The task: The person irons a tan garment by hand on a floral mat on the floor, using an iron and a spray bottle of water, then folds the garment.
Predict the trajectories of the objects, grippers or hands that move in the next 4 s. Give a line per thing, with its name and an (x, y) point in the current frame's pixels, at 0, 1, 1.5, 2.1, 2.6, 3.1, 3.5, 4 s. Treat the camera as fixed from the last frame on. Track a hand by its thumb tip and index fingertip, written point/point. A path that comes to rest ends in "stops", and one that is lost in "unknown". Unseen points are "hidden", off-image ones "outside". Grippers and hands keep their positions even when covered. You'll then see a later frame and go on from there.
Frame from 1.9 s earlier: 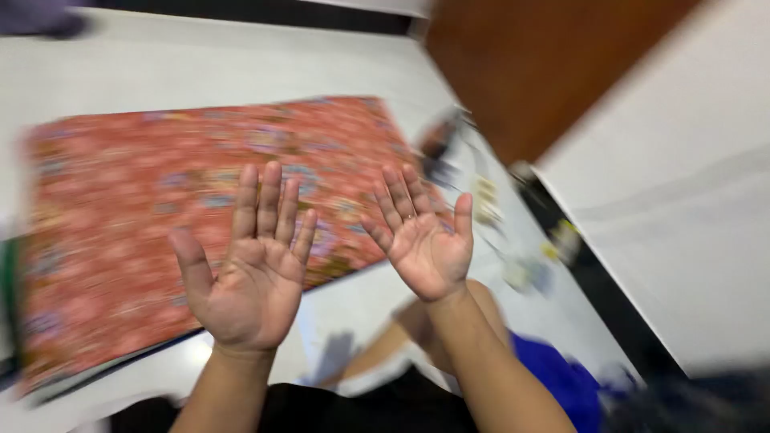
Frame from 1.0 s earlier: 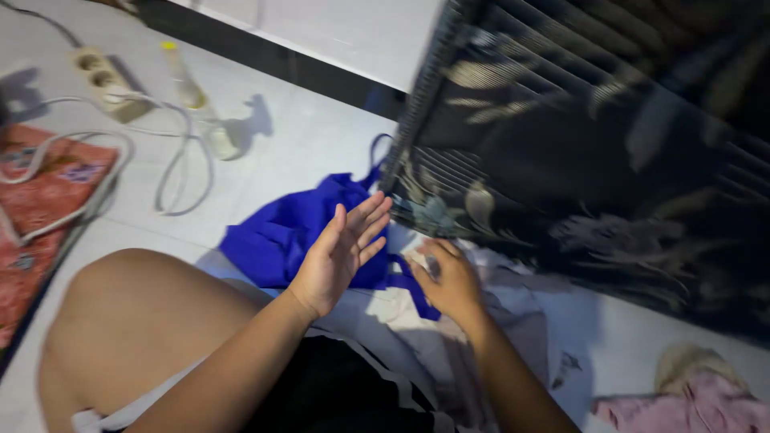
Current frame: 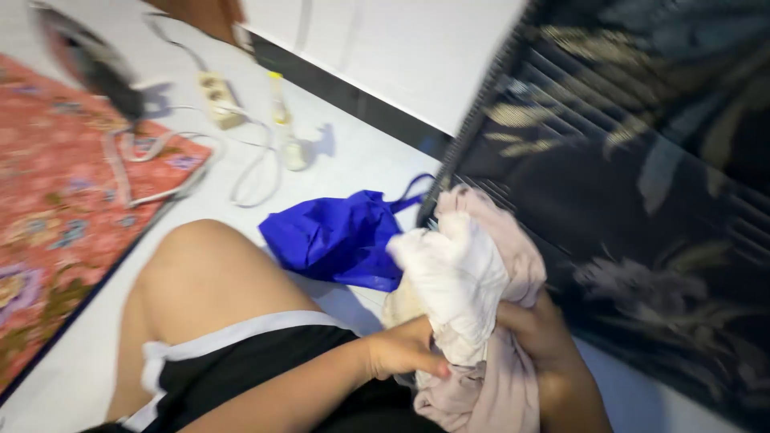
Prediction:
tan garment: (499, 313) hidden outside outside outside hidden hidden hidden
white patterned garment: (451, 283) outside stops
left hand: (450, 377)/(474, 316) outside unknown

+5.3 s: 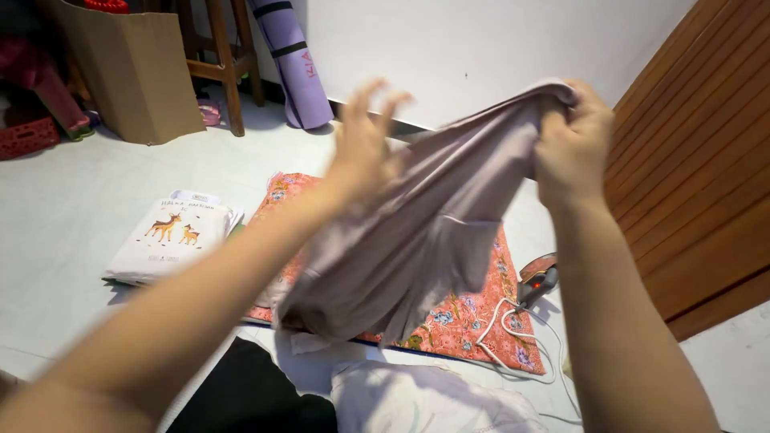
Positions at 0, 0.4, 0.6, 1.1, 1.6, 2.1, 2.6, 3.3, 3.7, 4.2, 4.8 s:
tan garment: (415, 229) (457, 214) (392, 266) (354, 278) (347, 283) (405, 302) (431, 264) (377, 267) (372, 253) (357, 237) (333, 235)
left hand: (406, 153)/(407, 97) (423, 250)/(430, 220) (398, 206)/(412, 196) (393, 168)/(396, 159) (391, 157)/(393, 167) (422, 186)/(450, 222) (405, 196)/(420, 201) (354, 211)/(355, 213) (341, 215)/(311, 204) (303, 132)/(282, 155) (270, 123)/(250, 133)
right hand: (547, 92)/(537, 98) (554, 70)/(545, 73) (482, 160)/(497, 149) (394, 264)/(411, 250) (367, 219)/(370, 203) (468, 172)/(444, 141) (530, 177)/(502, 170) (476, 261)/(481, 233) (496, 241)/(481, 235) (510, 220)/(503, 226) (503, 267)/(474, 249)

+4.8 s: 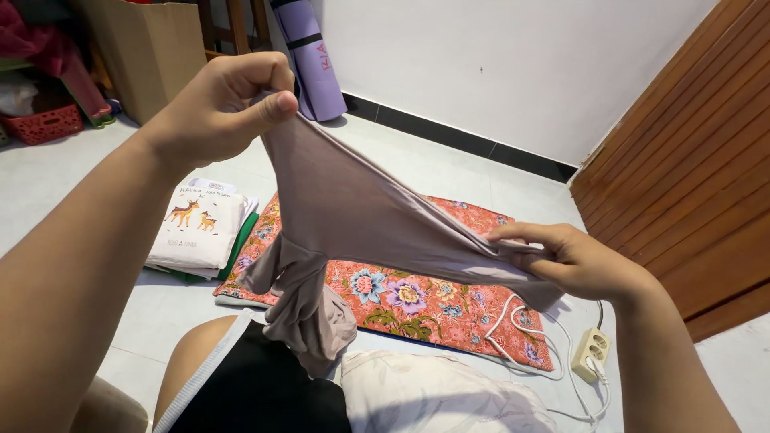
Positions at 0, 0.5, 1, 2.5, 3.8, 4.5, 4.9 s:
tan garment: (349, 223) (362, 218) (382, 229) (382, 273) (384, 273) (391, 270) (373, 270)
clothes iron: (557, 272) (557, 272) (557, 272) (557, 272) (557, 272) (601, 287) (464, 241)
left hand: (292, 106)/(271, 117) (275, 103)/(263, 116) (325, 171)/(315, 169) (443, 301)/(442, 293) (459, 291)/(463, 282) (372, 271)/(365, 256) (358, 295)/(363, 272)
right hand: (518, 261)/(489, 242) (540, 232)/(528, 238) (539, 232)/(534, 237) (498, 302)/(500, 291) (517, 310)/(515, 309) (591, 301)/(605, 304) (461, 240)/(472, 236)

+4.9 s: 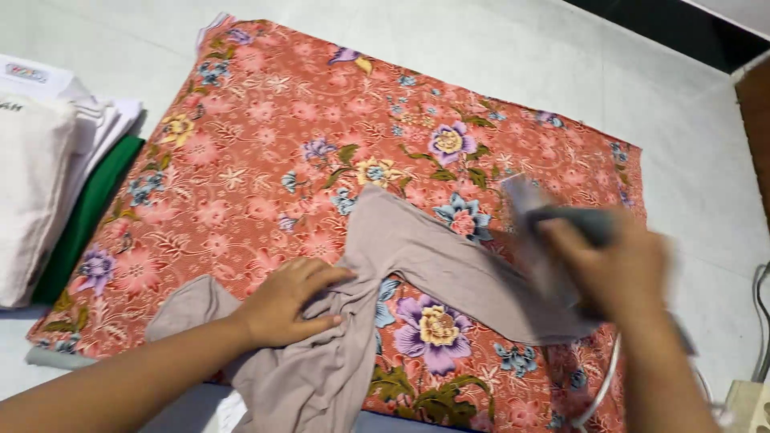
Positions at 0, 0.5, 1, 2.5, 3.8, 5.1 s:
tan garment: (367, 271) (350, 285) (346, 291) (355, 276) (347, 278) (355, 261)
clothes iron: (565, 247) (413, 264) (392, 233) (464, 278) (391, 231) (643, 310)
left hand: (335, 321)/(347, 275) (320, 314)/(335, 297) (319, 318)/(329, 300) (320, 314)/(322, 296) (320, 313)/(320, 294) (314, 290)/(315, 261)
right hand: (553, 233)/(574, 223) (413, 260)/(439, 245) (387, 222)/(415, 209) (450, 274)/(474, 258) (378, 221)/(398, 207) (692, 267)/(682, 281)

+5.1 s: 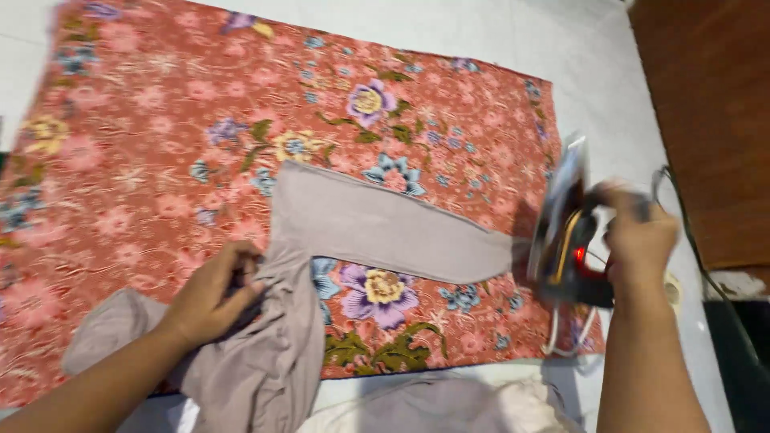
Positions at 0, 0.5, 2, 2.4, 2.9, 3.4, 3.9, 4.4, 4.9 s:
tan garment: (301, 247) (305, 247) (265, 117) outside (284, 225) (289, 229) (300, 226) (295, 221) (301, 230)
clothes iron: (571, 235) (640, 223) (650, 235) stops
left hand: (261, 286)/(256, 256) (250, 240)/(245, 231) outside unknown
right hand: (609, 185)/(603, 200) (666, 241)/(656, 233) (585, 124)/(574, 111) outside (475, 286)/(471, 268) (495, 247)/(501, 261) (506, 261)/(519, 260) (503, 271)/(490, 249) (491, 289)/(484, 265)

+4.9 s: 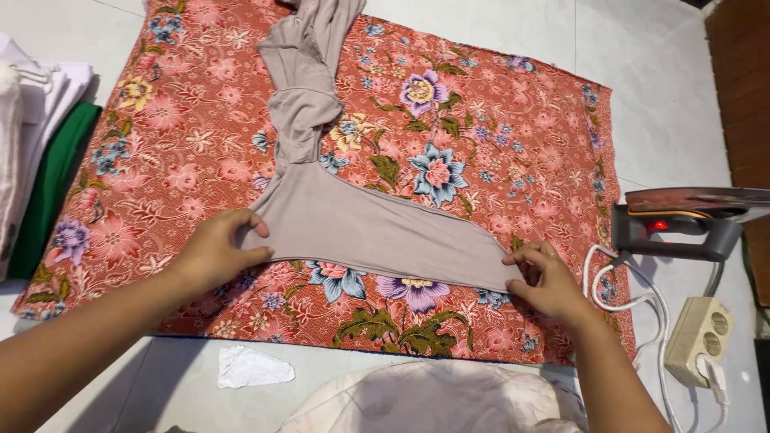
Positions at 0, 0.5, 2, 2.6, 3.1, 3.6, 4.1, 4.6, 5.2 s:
tan garment: (331, 204) (324, 199) (302, 182) (313, 182) (313, 182) (313, 182) (313, 182) (307, 185) (214, 154)
clothes iron: (682, 221) (697, 220) (332, 221) (285, 245) (517, 265) (679, 233) (636, 218) (657, 216) (657, 216)
left hand: (270, 256)/(261, 238) (264, 258)/(252, 238) (233, 244)/(226, 231) (189, 211)/(172, 195) (350, 271)/(363, 250) (379, 260)/(388, 226) (370, 222)/(368, 196) (302, 99)/(302, 77) unknown
right hand: (510, 285)/(507, 261) (702, 232)/(725, 252) (314, 217)/(341, 194) (253, 252)/(276, 222) (481, 250)/(501, 239) (766, 241)/(728, 242) (687, 240)/(680, 235) (698, 202)/(717, 196) (362, 139)/(366, 50)

